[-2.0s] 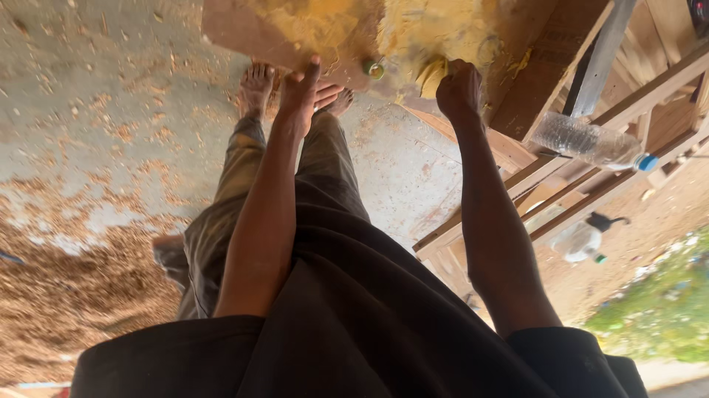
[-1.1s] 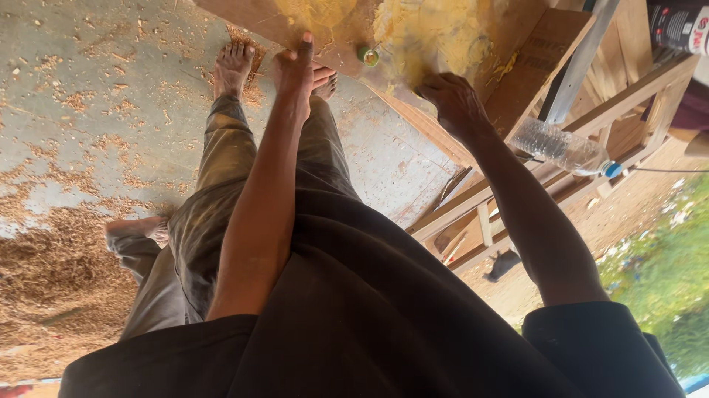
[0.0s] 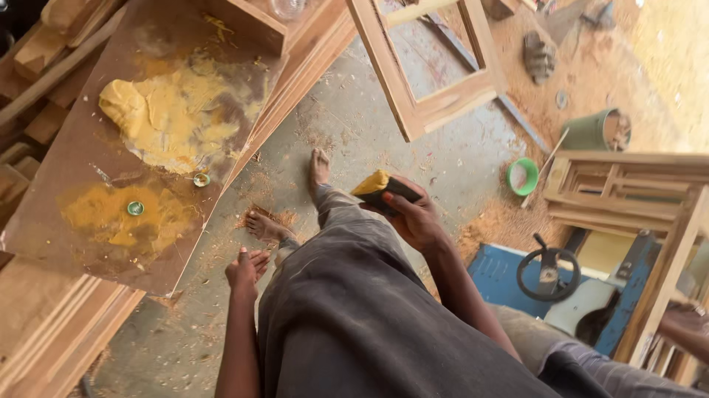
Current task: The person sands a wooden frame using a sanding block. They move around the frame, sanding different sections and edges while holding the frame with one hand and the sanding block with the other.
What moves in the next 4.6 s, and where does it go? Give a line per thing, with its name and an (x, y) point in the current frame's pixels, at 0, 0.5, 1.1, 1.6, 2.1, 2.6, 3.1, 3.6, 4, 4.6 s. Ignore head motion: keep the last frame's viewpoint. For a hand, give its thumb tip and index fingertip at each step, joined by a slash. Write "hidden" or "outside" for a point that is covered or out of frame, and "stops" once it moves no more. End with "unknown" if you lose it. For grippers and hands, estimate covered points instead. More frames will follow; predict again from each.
dark flat scraper with yellow putty: (382, 191) (526, 206) (547, 201) (595, 167) (629, 136) (677, 113) (616, 74) outside outside outside
left hand: (240, 247)/(260, 250) (319, 223)/(321, 225) (603, 246)/(592, 264) (708, 216)/(692, 234) outside outside outside outside outside outside
right hand: (390, 196)/(378, 178) (531, 210)/(533, 195) (551, 202)/(552, 191) (608, 175)/(605, 164) (631, 138)/(637, 116) (679, 119)/(676, 89) (626, 87)/(619, 43) outside outside outside

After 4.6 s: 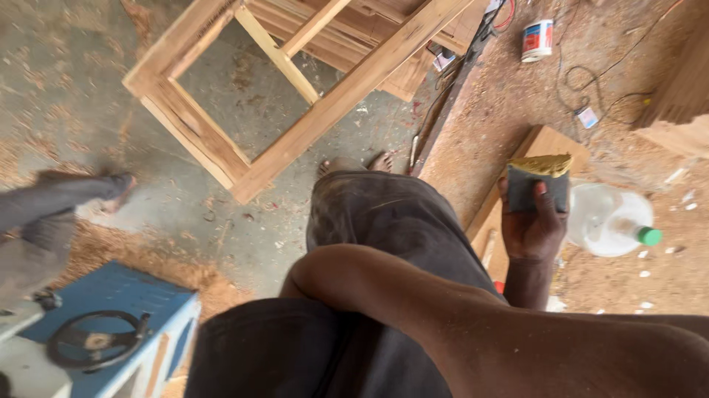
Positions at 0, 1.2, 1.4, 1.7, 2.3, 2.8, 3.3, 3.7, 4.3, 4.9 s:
dark flat scraper with yellow putty: (538, 182) (506, 169) (499, 122) (462, 38) (422, 39) (424, 35) (424, 43) (423, 57) (418, 48) (441, 25)
left hand: outside/(607, 391) (431, 174)/(449, 173) (301, 89)/(291, 99) (299, 75)/(308, 95) (326, 99)/(323, 129) (328, 100)/(324, 130) (331, 104)/(320, 135) (331, 104)/(322, 133) (331, 103)/(324, 132) (332, 104)/(329, 132)
right hand: (539, 186)/(546, 165) (507, 171)/(510, 153) (496, 131)/(503, 106) (470, 55)/(457, 30) (425, 49)/(417, 37) (430, 51)/(418, 40) (431, 55)/(413, 48) (436, 50)/(416, 54) (432, 47)/(416, 46) (453, 31)/(433, 28)

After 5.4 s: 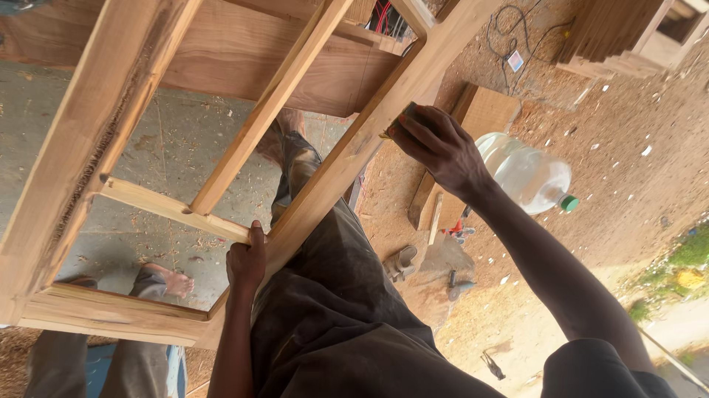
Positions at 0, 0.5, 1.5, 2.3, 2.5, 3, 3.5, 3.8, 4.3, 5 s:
dark flat scraper with yellow putty: (402, 124) (401, 93) (411, 103) (404, 110) (400, 121) (390, 124) (408, 95) (381, 128) (398, 158) (390, 183)
left hand: (257, 223)/(261, 244) (254, 227)/(260, 251) (254, 229)/(263, 249) (257, 231)/(263, 252) (257, 231)/(263, 254) (259, 233)/(264, 253) (260, 232)/(267, 251) (259, 233)/(269, 250) (262, 235)/(269, 251) (206, 347)/(218, 332)
right hand: (408, 144)/(394, 133) (405, 114)/(390, 103) (410, 125)/(396, 112) (399, 130)/(389, 122) (395, 140)/(384, 132) (397, 148)/(379, 141) (432, 102)/(407, 90) (408, 136)/(380, 120) (420, 177)/(391, 152) (393, 193)/(373, 164)

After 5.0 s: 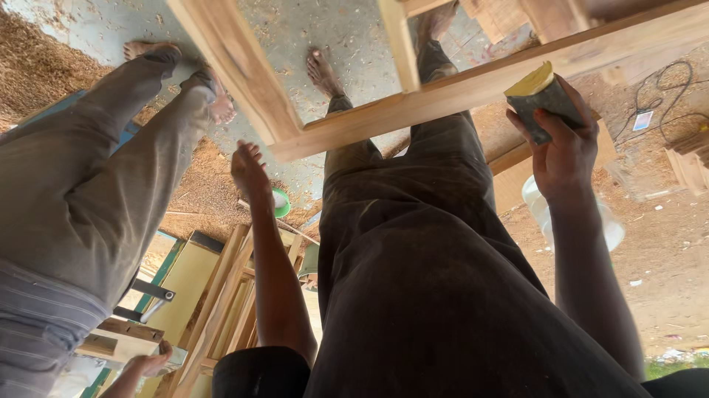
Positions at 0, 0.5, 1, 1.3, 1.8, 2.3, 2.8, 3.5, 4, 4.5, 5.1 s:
dark flat scraper with yellow putty: (543, 103) (571, 141) (606, 94) (534, 76) (548, 55) (537, 49) (284, 36) outside outside outside outside
left hand: (237, 149)/(249, 148) (418, 125)/(384, 76) (441, 141)/(430, 114) (316, 150)/(318, 144) (346, 105)/(310, 100) (348, 70)/(309, 66) (322, 120)/(340, 125) (314, 120)/(332, 137) (317, 119)/(335, 139) (311, 119)/(329, 136) (319, 118)/(335, 133)
right hand: (537, 114)/(545, 74) (570, 152)/(581, 118) (605, 108)/(619, 60) (539, 82)/(540, 41) (566, 54)/(559, 23) (545, 48)/(545, 8) (307, 43)/(286, 55) outside/(274, 17) outside outside outside

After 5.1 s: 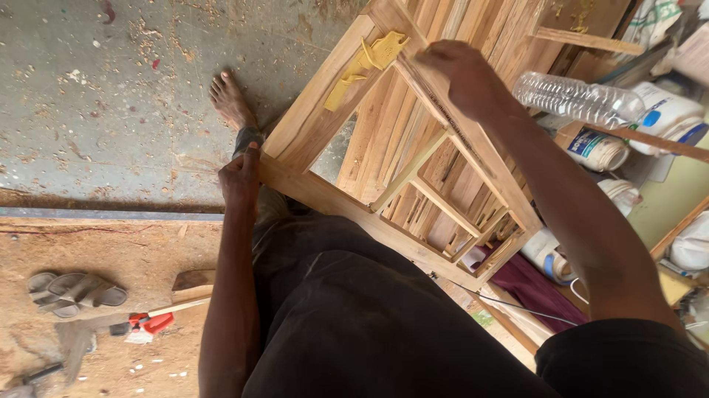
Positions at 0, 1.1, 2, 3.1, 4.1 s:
dark flat scraper with yellow putty: (428, 55) (383, 58) (353, 118) (395, 52) (420, 50)
left hand: (253, 145)/(259, 174) (261, 144)/(257, 168) (269, 141)/(266, 169) (300, 130)/(279, 164) (297, 135)/(279, 167)
right hand: (459, 78)/(418, 60) (391, 68)/(383, 53) (366, 128)/(353, 120) (401, 67)/(388, 47) (429, 61)/(417, 41)

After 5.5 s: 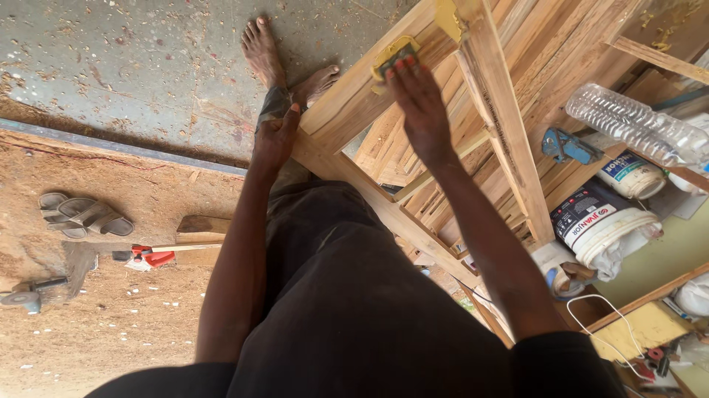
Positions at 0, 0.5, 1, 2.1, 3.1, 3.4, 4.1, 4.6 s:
dark flat scraper with yellow putty: (395, 60) (409, 74) outside (461, 19) (430, 25) (473, 25) (523, 6) (432, 20)
left hand: (296, 107)/(288, 143) (288, 108)/(285, 140) (291, 112)/(287, 144) (296, 112)/(291, 145) (297, 114)/(292, 144) (298, 115)/(294, 143) (301, 118)/(296, 147) (291, 125)/(296, 117)
right hand: (409, 94)/(387, 72) (421, 102)/(398, 82) (474, 19)/outside (485, 36)/(463, 19) (436, 50)/(428, 20) (471, 26)/(477, 19) outside (428, 43)/(422, 19)

